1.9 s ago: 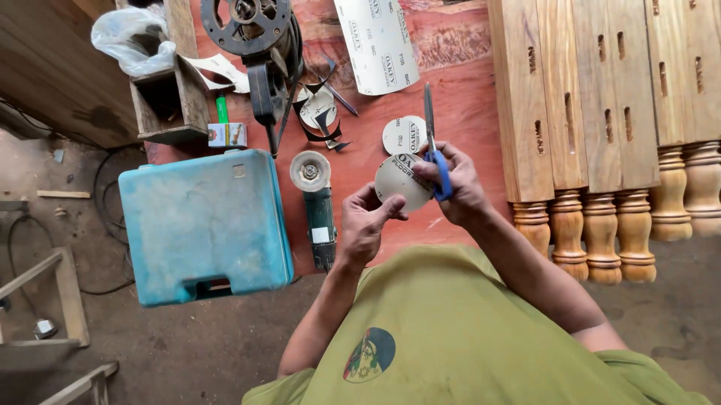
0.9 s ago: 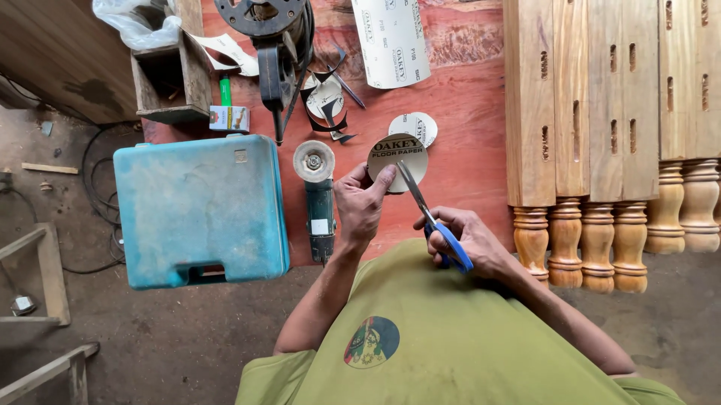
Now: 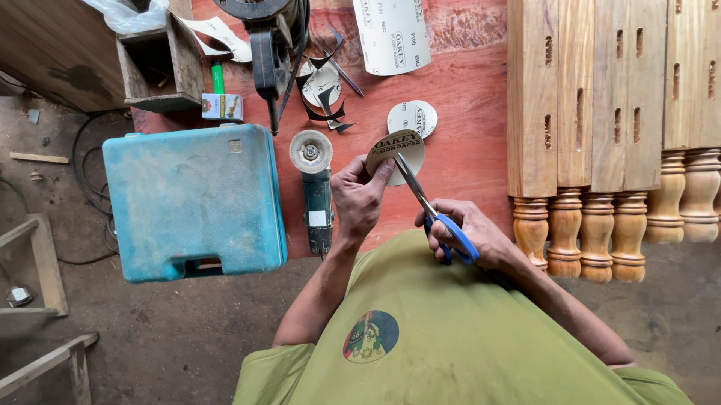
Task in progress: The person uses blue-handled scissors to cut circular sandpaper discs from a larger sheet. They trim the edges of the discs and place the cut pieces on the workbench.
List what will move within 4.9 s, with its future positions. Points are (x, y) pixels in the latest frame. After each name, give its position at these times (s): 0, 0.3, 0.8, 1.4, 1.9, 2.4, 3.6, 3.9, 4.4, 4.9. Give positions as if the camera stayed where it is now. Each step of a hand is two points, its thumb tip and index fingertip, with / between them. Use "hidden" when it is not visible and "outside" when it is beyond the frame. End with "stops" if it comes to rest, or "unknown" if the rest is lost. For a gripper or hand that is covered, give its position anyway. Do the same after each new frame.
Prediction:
blue-handled scissors: (434, 216) (437, 218) (438, 220) (443, 217) (423, 210) (431, 212) (420, 207) (420, 204) (419, 209) (427, 208)
sandpaper disc with Oakey print: (395, 156) (395, 159) (395, 159) (417, 169) (398, 152) (373, 144) (385, 156) (391, 161) (394, 162) (385, 146)
left hand: (391, 160)/(386, 158) (391, 162)/(387, 160) (390, 165)/(388, 163) (405, 180)/(405, 180) (387, 157)/(394, 170) (361, 143)/(357, 144) (381, 156)/(379, 157) (384, 160)/(388, 163) (386, 164)/(391, 170) (380, 154)/(386, 168)
right hand: (429, 225)/(421, 228) (435, 227)/(422, 231) (437, 228)/(422, 232) (432, 225)/(435, 236) (403, 222)/(406, 219) (421, 230)/(411, 210) (412, 219)/(404, 216) (409, 215)/(401, 209) (401, 222)/(401, 219) (421, 228)/(408, 218)

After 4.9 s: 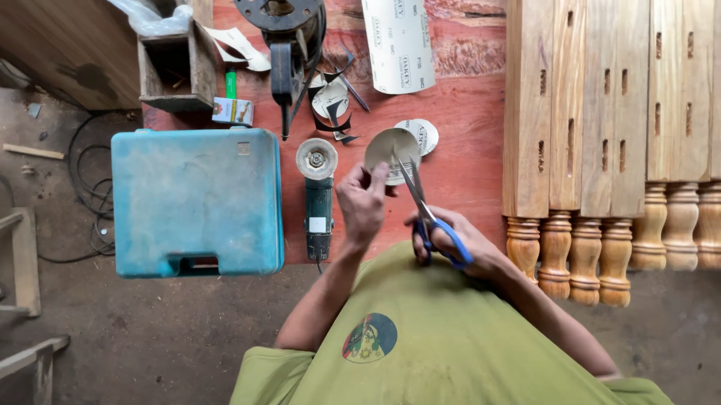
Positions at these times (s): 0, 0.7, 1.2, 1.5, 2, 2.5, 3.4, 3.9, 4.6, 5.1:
blue-handled scissors: (429, 216) (443, 164) (435, 167) (435, 167) (424, 223) stops
sandpaper disc with Oakey print: (393, 155) (405, 187) (401, 186) (400, 187) (386, 170) (388, 170) (388, 171) (388, 172) (392, 174) (394, 177)
left hand: (388, 162)/(392, 176) (398, 186)/(402, 192) (395, 185)/(400, 190) (392, 185)/(397, 193) (379, 172)/(384, 187) (379, 174)/(383, 186) (378, 169)/(382, 180) (378, 169)/(379, 190) (394, 169)/(388, 193) (384, 172)/(389, 179)
right hand: (424, 234)/(410, 225) (416, 182)/(426, 167) (411, 183)/(421, 166) (410, 182)/(420, 166) (413, 236)/(408, 228) (413, 232)/(410, 232) (411, 229)/(407, 229) (409, 234)/(405, 227) (408, 234)/(407, 229) (408, 238)/(410, 234)

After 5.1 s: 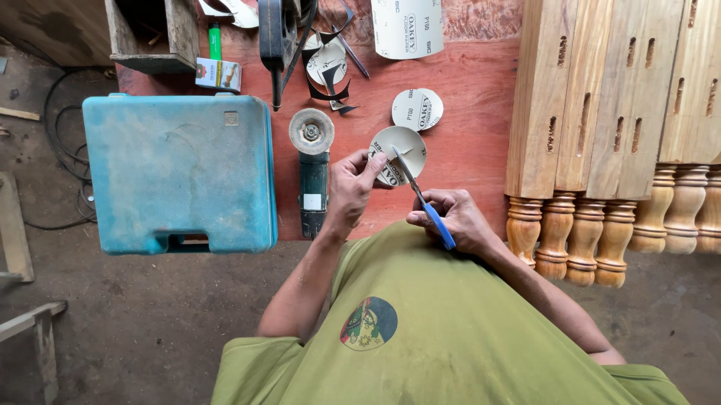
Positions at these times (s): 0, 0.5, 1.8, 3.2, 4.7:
blue-handled scissors: (424, 202) (444, 145) (420, 200) (420, 198) (424, 204)
sandpaper disc with Oakey print: (398, 155) (409, 151) (389, 143) (394, 147) (402, 157)
left hand: (387, 150)/(392, 158) (416, 167)/(409, 164) (386, 144)/(384, 143) (379, 146)/(383, 156) (389, 155)/(391, 168)
right hand: (409, 219)/(412, 215) (414, 159)/(427, 134) (410, 209)/(406, 207) (408, 211)/(405, 204) (407, 218)/(406, 212)

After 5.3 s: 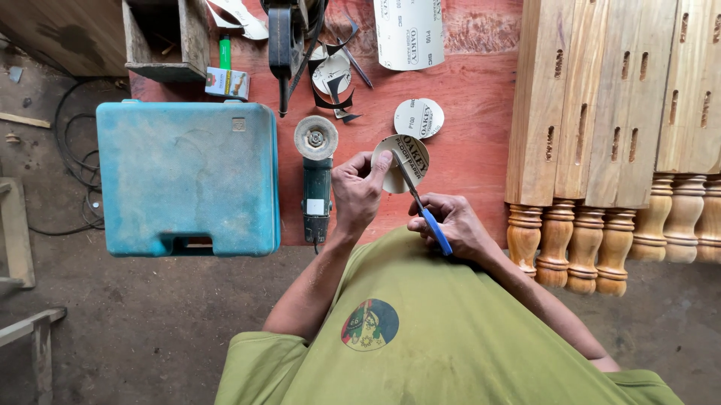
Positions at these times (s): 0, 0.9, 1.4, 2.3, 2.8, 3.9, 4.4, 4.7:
sandpaper disc with Oakey print: (400, 163) (387, 149) (396, 151) (402, 162) (399, 164) (387, 143) (393, 155) (398, 160)
left hand: (387, 153)/(389, 162) (379, 143)/(376, 146) (383, 147)/(385, 151) (391, 156)/(395, 167) (389, 153)/(388, 156) (375, 143)/(374, 140) (386, 150)/(385, 159) (389, 156)/(389, 165)
right hand: (407, 228)/(408, 218) (417, 225)/(409, 211) (412, 218)/(408, 209) (407, 217)/(406, 213) stops

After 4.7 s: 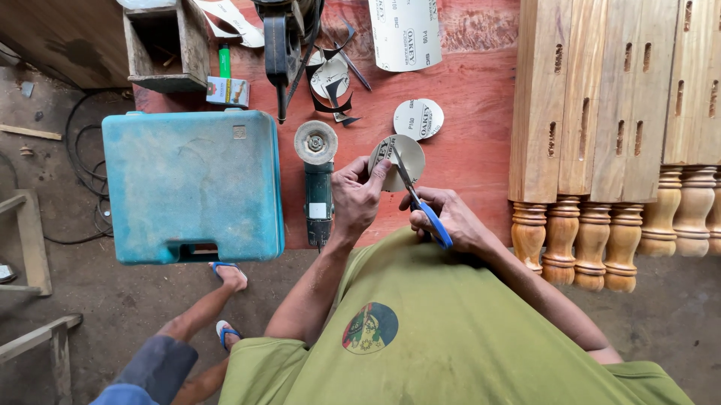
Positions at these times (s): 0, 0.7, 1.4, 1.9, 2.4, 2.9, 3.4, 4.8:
sandpaper disc with Oakey print: (397, 163) (397, 167) (374, 140) (383, 144) (388, 155) (394, 164) (390, 162) (386, 148)
left hand: (388, 160)/(388, 169) (388, 163)/(391, 170) (364, 140)/(360, 142) (385, 148)/(375, 139) (379, 148)/(380, 157) (388, 160)/(389, 166) (389, 154)/(386, 154) (375, 149)/(376, 150)
right hand: (408, 216)/(403, 210) (400, 218)/(403, 215) (416, 222)/(414, 216) (411, 211)/(395, 209) (402, 213)/(397, 209) (398, 209)/(400, 212) (392, 214)/(397, 209) (408, 212)/(409, 218)

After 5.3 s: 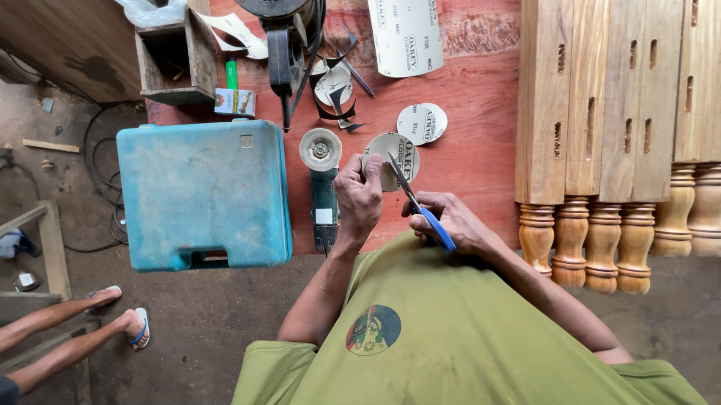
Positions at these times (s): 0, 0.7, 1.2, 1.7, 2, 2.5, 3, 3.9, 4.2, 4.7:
blue-handled scissors: (418, 207) (418, 205) (432, 195) (484, 177) (475, 165) (472, 154) (471, 135) (471, 135) (471, 135) (482, 155)
sandpaper disc with Oakey print: (391, 161) (401, 173) (382, 160) (375, 81) (342, 76) (339, 78) (372, 109) (394, 17) stops
sandpaper disc marked P100: (419, 123) (419, 123) (419, 123) (419, 123) (419, 123) (419, 123) (419, 123) (419, 123) (419, 123) (404, 118)
stack of sandpaper discs: (332, 85) (332, 85) (332, 85) (332, 85) (332, 85) (353, 98) (377, 112) (394, 31) stops
curled dark sandpaper offcut: (337, 116) (337, 116) (337, 116) hidden hidden hidden (383, 132) (360, 92) (338, 69) (338, 69)
left hand: (373, 156)/(377, 177) (387, 165)/(391, 184) (369, 156)/(374, 172) (367, 85)/(369, 87) (340, 84)/(331, 82) (345, 86)/(325, 71) (368, 103)/(361, 82) (353, 110)/(353, 104) (412, 120)/(389, 92) (395, 128)/(396, 122)
right hand: (406, 220)/(412, 223) (402, 222)/(405, 218) (425, 208)/(418, 207) (466, 185)/(461, 184) (453, 176)/(453, 175) (450, 172)/(462, 164) (440, 123)/(451, 106) (467, 141)/(482, 132) (457, 177)/(483, 155) (461, 187)/(468, 157)

